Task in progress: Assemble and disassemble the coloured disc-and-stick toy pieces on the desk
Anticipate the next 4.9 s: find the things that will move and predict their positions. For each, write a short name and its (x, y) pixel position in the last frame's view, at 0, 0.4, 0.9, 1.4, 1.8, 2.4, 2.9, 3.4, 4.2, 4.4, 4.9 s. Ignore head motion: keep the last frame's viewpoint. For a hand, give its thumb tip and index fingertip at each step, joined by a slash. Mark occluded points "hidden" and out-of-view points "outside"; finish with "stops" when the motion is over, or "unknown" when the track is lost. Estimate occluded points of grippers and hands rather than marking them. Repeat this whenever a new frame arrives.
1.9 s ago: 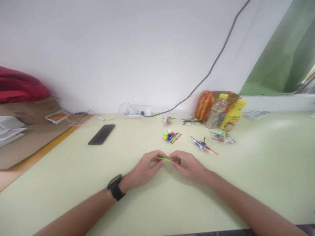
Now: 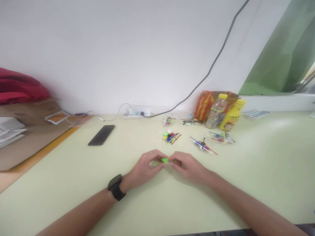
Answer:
green arrow spinner: (165, 160) (165, 160) (167, 160) (167, 160) (167, 160) (164, 160) (166, 158) (169, 162) (188, 146) stops
yellow arrow stick: hidden hidden hidden hidden hidden hidden hidden hidden (178, 157) (178, 157) (171, 163)
left hand: (167, 164)/(169, 161) (166, 164)/(169, 162) (161, 164)/(167, 166) (164, 165)/(168, 167) (164, 165)/(168, 166) (164, 160)/(164, 158) (165, 161)/(163, 158) (168, 168)/(168, 161) (158, 156)/(160, 152) (158, 156)/(159, 153) (159, 156)/(157, 152)
right hand: (171, 164)/(169, 166) (171, 165)/(170, 167) (172, 166)/(171, 168) (173, 166)/(173, 169) (173, 164)/(172, 166) (176, 154)/(172, 143) (172, 159)/(176, 165) (170, 161)/(174, 165) (187, 146)/(189, 149) (188, 146)/(189, 147) (178, 163)/(179, 166)

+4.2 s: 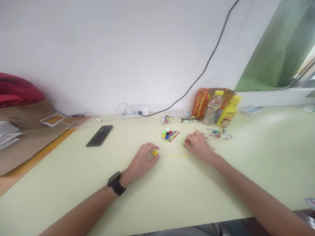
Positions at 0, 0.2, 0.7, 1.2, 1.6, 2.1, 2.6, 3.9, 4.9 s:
yellow disc: (155, 153) (155, 153) (155, 152) (157, 149) (158, 150) (163, 155) (165, 159) (163, 155) (168, 160)
yellow arrow stick: (177, 155) (177, 155) (170, 161) (172, 161) (168, 162) (166, 161) (168, 160) (163, 161) (168, 160)
left hand: (158, 155)/(159, 151) (157, 155)/(158, 151) (158, 154)/(156, 151) (159, 155)/(159, 148) (161, 154)/(160, 149) (164, 156)/(166, 155) (168, 163)/(170, 160) (162, 158)/(161, 154) (167, 168)/(166, 162)
right hand: (186, 144)/(188, 147) (186, 144)/(188, 145) (177, 161)/(178, 163) (180, 160)/(180, 164) (175, 163)/(175, 166) (170, 161)/(168, 166) (169, 162)/(171, 167) (173, 157)/(169, 145) (171, 164)/(174, 166)

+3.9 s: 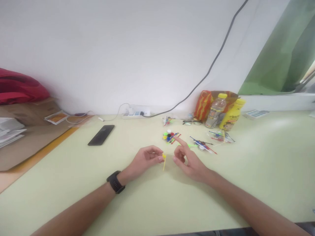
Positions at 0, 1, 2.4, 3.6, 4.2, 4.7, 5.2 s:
green arrow spinner: (190, 146) (190, 146) (190, 146) (168, 155) (170, 156) (171, 159) (171, 163)
yellow disc: (164, 156) (168, 162) (190, 153) hidden (182, 168) (170, 172) (167, 174)
yellow arrow stick: (164, 163) (168, 162) (192, 154) (177, 166) (182, 168) (171, 173) (167, 176)
black arrow spinner: (203, 143) (203, 143) hidden (173, 161) (176, 164) (173, 165) (168, 167)
blue arrow spinner: (198, 142) (198, 142) (197, 141) (170, 162) (168, 164) (165, 165) (164, 167)
red arrow spinner: (208, 147) (208, 147) hidden (197, 157) (193, 160) (181, 166) (180, 166)
white arrow spinner: (202, 147) (202, 147) hidden hidden hidden (178, 173) (175, 178)
left hand: (163, 159)/(162, 155) (168, 169)/(167, 163) (167, 166)/(167, 167) (165, 164)/(166, 148) (169, 176)/(172, 153) (170, 181)/(174, 156) (171, 182)/(176, 161)
right hand: (174, 158)/(170, 146) (172, 165)/(174, 167) (197, 137)/(200, 138) (171, 167)/(171, 164) (184, 173)/(181, 149) (181, 173)/(176, 157) (176, 172)/(175, 168)

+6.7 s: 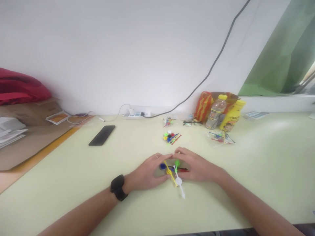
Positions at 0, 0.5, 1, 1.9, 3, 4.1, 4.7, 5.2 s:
green arrow spinner: (177, 163) (178, 162) (176, 163) (171, 166) stops
yellow disc: (169, 171) (171, 173) (170, 172) hidden (164, 175) stops
black arrow spinner: hidden (172, 167) (170, 167) (162, 167) stops
blue arrow spinner: (163, 167) (161, 171) (162, 171) (156, 172) stops
white arrow spinner: (179, 181) (183, 176) (181, 177) (179, 178) stops
left hand: (169, 177)/(174, 156) (169, 176)/(168, 172) (170, 177)/(167, 170) (170, 176)/(173, 164) (111, 134)/(102, 130) (135, 130)/(132, 124) (152, 125)/(149, 119) (122, 131)/(115, 127)
right hand: (177, 175)/(171, 164) (178, 169)/(176, 163) (178, 178)/(173, 167) (177, 157)/(176, 154) (187, 118)/(188, 113) unknown

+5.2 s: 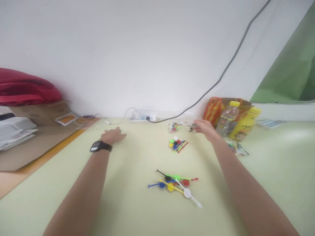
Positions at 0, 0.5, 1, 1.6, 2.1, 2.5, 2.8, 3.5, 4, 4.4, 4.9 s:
clear plastic bag: (188, 123) (193, 118) (192, 118) (186, 141) (179, 148) (165, 116) (168, 120) (174, 125) (168, 125) (166, 129) (166, 129)
left hand: (127, 135)/(121, 131) (157, 130)/(153, 124) (172, 124)/(172, 110) (173, 127)/(170, 130) (170, 127)/(170, 127) (153, 114)/(152, 120) (154, 119)/(153, 113) (170, 139)/(170, 113) (166, 139)/(169, 113) (167, 142)/(173, 117) (165, 141)/(174, 119)
right hand: (193, 122)/(193, 123) (204, 112)/(204, 113) (206, 109)/(208, 107) (189, 124)/(189, 121) (183, 127)/(178, 117) (183, 127)/(179, 113) (184, 121)/(181, 112) (179, 116)/(181, 110) (170, 129)/(170, 129) (169, 123)/(166, 124) (166, 124)/(162, 128)

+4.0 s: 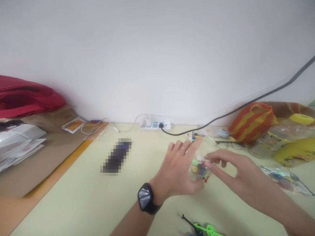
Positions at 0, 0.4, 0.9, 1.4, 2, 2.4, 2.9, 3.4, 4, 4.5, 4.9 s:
green arrow spinner: (210, 229) (210, 229) (210, 229) (210, 229) (210, 229) (210, 229) (210, 229) (210, 229) (210, 229) (210, 229) (207, 211)
black arrow spinner: (198, 229) (198, 229) (198, 229) (198, 229) (189, 222) (190, 221) (207, 231) (255, 149) (203, 143) (173, 153) (170, 155)
clear plastic bag: (203, 157) (202, 166) (201, 165) (204, 163) (193, 153) (193, 153) (193, 153) (192, 153) (195, 152) (182, 152) (181, 153)
left hand: (201, 179)/(205, 140) (202, 183)/(210, 145) (198, 179)/(213, 149) (196, 173)/(209, 142) (198, 170)/(191, 137) (196, 170)/(190, 135) (190, 170)/(191, 138) (193, 172)/(191, 137) (197, 173)/(196, 139) (185, 164)/(185, 141) (182, 169)/(184, 143)
right hand: (208, 166)/(205, 162) (213, 166)/(200, 157) (204, 161)/(190, 156) (219, 163)/(204, 148) (198, 230)/(194, 231) (203, 231)/(198, 230) (201, 222)/(202, 231) (284, 139)/(282, 138) (218, 137)/(215, 141) (213, 213)/(210, 204) (206, 209)/(203, 208)

